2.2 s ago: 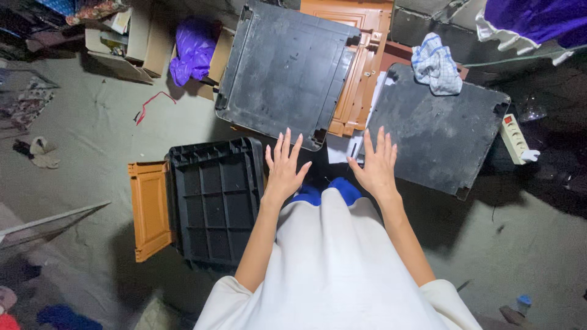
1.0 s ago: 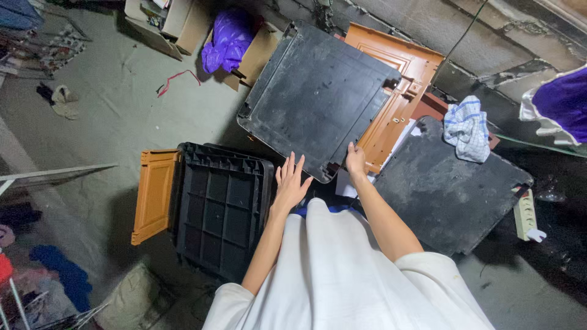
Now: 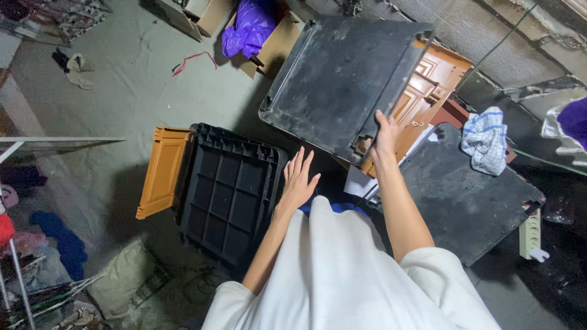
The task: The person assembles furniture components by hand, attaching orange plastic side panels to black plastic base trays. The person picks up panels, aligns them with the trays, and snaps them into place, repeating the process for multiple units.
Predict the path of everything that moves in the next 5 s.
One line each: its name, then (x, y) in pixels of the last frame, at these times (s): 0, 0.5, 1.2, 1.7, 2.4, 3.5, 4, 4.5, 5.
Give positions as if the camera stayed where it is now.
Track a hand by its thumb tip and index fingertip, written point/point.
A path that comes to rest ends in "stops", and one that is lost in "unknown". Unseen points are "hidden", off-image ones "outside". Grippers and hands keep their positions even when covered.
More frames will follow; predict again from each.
black plastic tray with raised border: (347, 87) (352, 101) (378, 162) (337, 208) (289, 233) (270, 215) (261, 204) stops
left hand: (319, 176)/(311, 152) (312, 179)/(306, 154) (329, 231)/(332, 202) (297, 280)/(295, 252) (254, 296)/(253, 268) (256, 278)/(257, 255) (279, 292)/(282, 268) (340, 306)/(348, 284) (359, 266)/(375, 260)
right hand: (378, 112)/(378, 109) (403, 147)/(400, 143) (423, 225)/(415, 216) (387, 265)/(381, 254) (327, 286)/(325, 273) (308, 263)/(326, 252) (337, 310)/(365, 305) outside/(408, 328) (421, 318)/(422, 313)

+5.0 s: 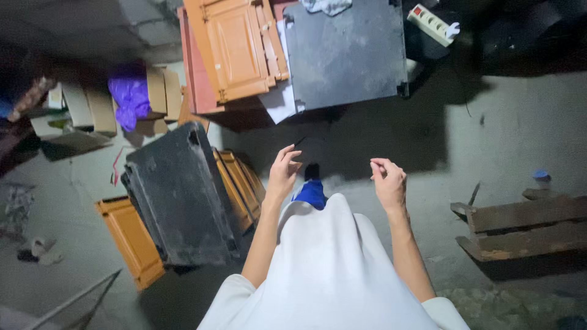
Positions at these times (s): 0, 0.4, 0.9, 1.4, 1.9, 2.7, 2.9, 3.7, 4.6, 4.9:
dusty flat black plastic tray: (347, 52) (347, 52) (347, 52) (363, 51) (362, 58) (357, 65) (355, 65) (368, 61) (367, 71) (370, 69)
left hand: (295, 170)/(299, 154) (306, 137)/(306, 133) (322, 123)/(309, 113) (306, 107)/(289, 112) (296, 113)/(298, 122) (292, 114)/(297, 134) (292, 114)/(294, 132) (307, 96)/(301, 112) (323, 115)/(302, 114) (322, 107)/(302, 107)
right hand: (374, 164)/(373, 161) (382, 141)/(377, 139) (402, 98)/(413, 95) (407, 86)/(413, 88) (421, 79)/(417, 91) (424, 86)/(416, 99) (423, 87)/(417, 96) (431, 84)/(424, 95) (424, 80)/(421, 91) (421, 84)/(424, 93)

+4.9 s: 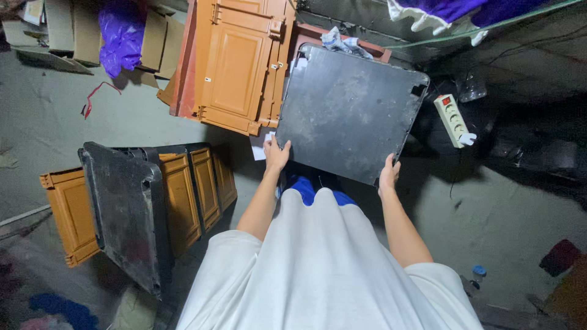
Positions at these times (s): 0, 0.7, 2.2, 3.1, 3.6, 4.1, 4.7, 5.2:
dusty flat black plastic tray: (351, 115) (359, 109) (385, 106) stops
orange plastic door panel: (238, 68) (238, 68) (177, 60) (348, 139) outside outside (513, 191) (544, 140)
left hand: (290, 140)/(271, 131) (274, 147)/(259, 142) (242, 144)/(243, 137) (294, 141)/(292, 131) (366, 159)/(386, 146) (397, 153)/(413, 154) (377, 145)/(397, 130) (322, 155)/(311, 153)
right hand: (393, 152)/(397, 157) (404, 143)/(414, 139) (294, 105)/(293, 106) (369, 165)/(370, 152) (505, 157)/(558, 139) (447, 208)/(438, 195) (420, 179)/(420, 192) (452, 155)/(452, 166)

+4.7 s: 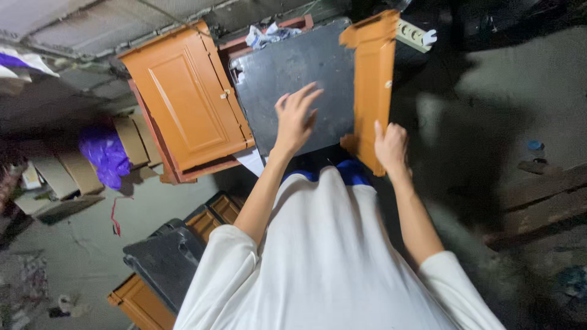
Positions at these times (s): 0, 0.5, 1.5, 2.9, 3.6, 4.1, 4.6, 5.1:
dusty flat black plastic tray: (295, 90) (295, 90) (315, 78) (314, 79) (313, 75) stops
orange plastic door panel: (372, 92) (387, 60) (390, 58) (390, 56) stops
left hand: (312, 115)/(317, 93) (294, 150)/(285, 153) (309, 135)/(316, 142) (307, 138)/(310, 142) (312, 138)/(320, 149) (315, 137)/(284, 117) (317, 141)/(287, 118) (290, 136)/(271, 129)
right hand: (377, 122)/(386, 133) (392, 85)/(400, 94) (393, 83)/(399, 91) (396, 80)/(403, 89) stops

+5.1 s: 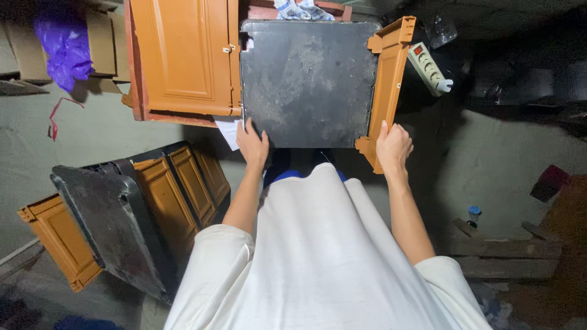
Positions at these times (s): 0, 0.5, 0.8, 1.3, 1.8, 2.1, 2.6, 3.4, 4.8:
dusty flat black plastic tray: (307, 84) (305, 87) (305, 87) (298, 87) (299, 87) (287, 95) (261, 93) (215, 72) (206, 69)
orange plastic door panel: (387, 93) (383, 94) (385, 95) (379, 93) (384, 93) (377, 106) (374, 97) (334, 45) (323, 41)
left hand: (264, 133)/(247, 119) (252, 117)/(241, 124) (247, 116)/(242, 127) (238, 114)/(244, 125) (241, 116)/(246, 130) (227, 127)/(230, 138) (202, 154)/(207, 167) (171, 168)/(178, 169) (165, 145)/(177, 150)
right hand: (384, 122)/(388, 133) (381, 124)/(386, 135) (381, 123)/(388, 135) (380, 122)/(385, 133) (385, 121)/(390, 132) (381, 134)/(383, 135) (381, 133)/(382, 139) (336, 93)/(336, 97) (335, 77)/(339, 78)

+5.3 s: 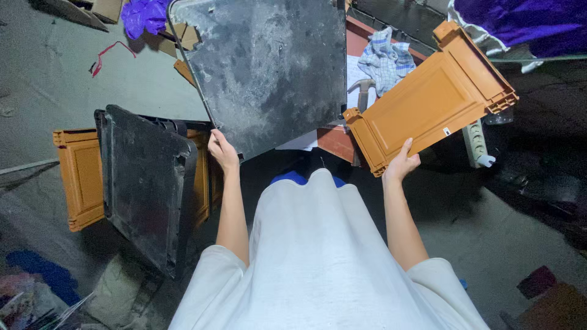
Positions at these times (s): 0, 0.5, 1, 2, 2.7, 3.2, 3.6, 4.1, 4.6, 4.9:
dusty flat black plastic tray: (268, 66) (282, 72) (281, 71) (298, 91) (304, 94) (306, 93) (305, 92) (312, 89) stops
orange plastic door panel: (429, 103) (412, 85) (397, 85) (381, 100) (385, 95) (393, 95) (392, 93) (394, 81) (395, 82) (394, 93)
left hand: (215, 129)/(223, 142) (223, 135)/(225, 140) (222, 137)/(225, 140) (239, 121)/(246, 135) (255, 128)/(244, 128) (249, 125)/(238, 119) (338, 81)/(327, 54) (374, 44)/(357, 18) (378, 48)/(361, 28) (378, 48)/(361, 27)
right hand: (410, 139)/(405, 138) (402, 130)/(397, 146) (389, 132)/(390, 146) (388, 126)/(391, 129) (393, 124)/(393, 126) (396, 121)/(395, 122) (400, 117)/(400, 118) (397, 113)/(398, 108) (395, 115)/(396, 110) (390, 128)/(397, 118)

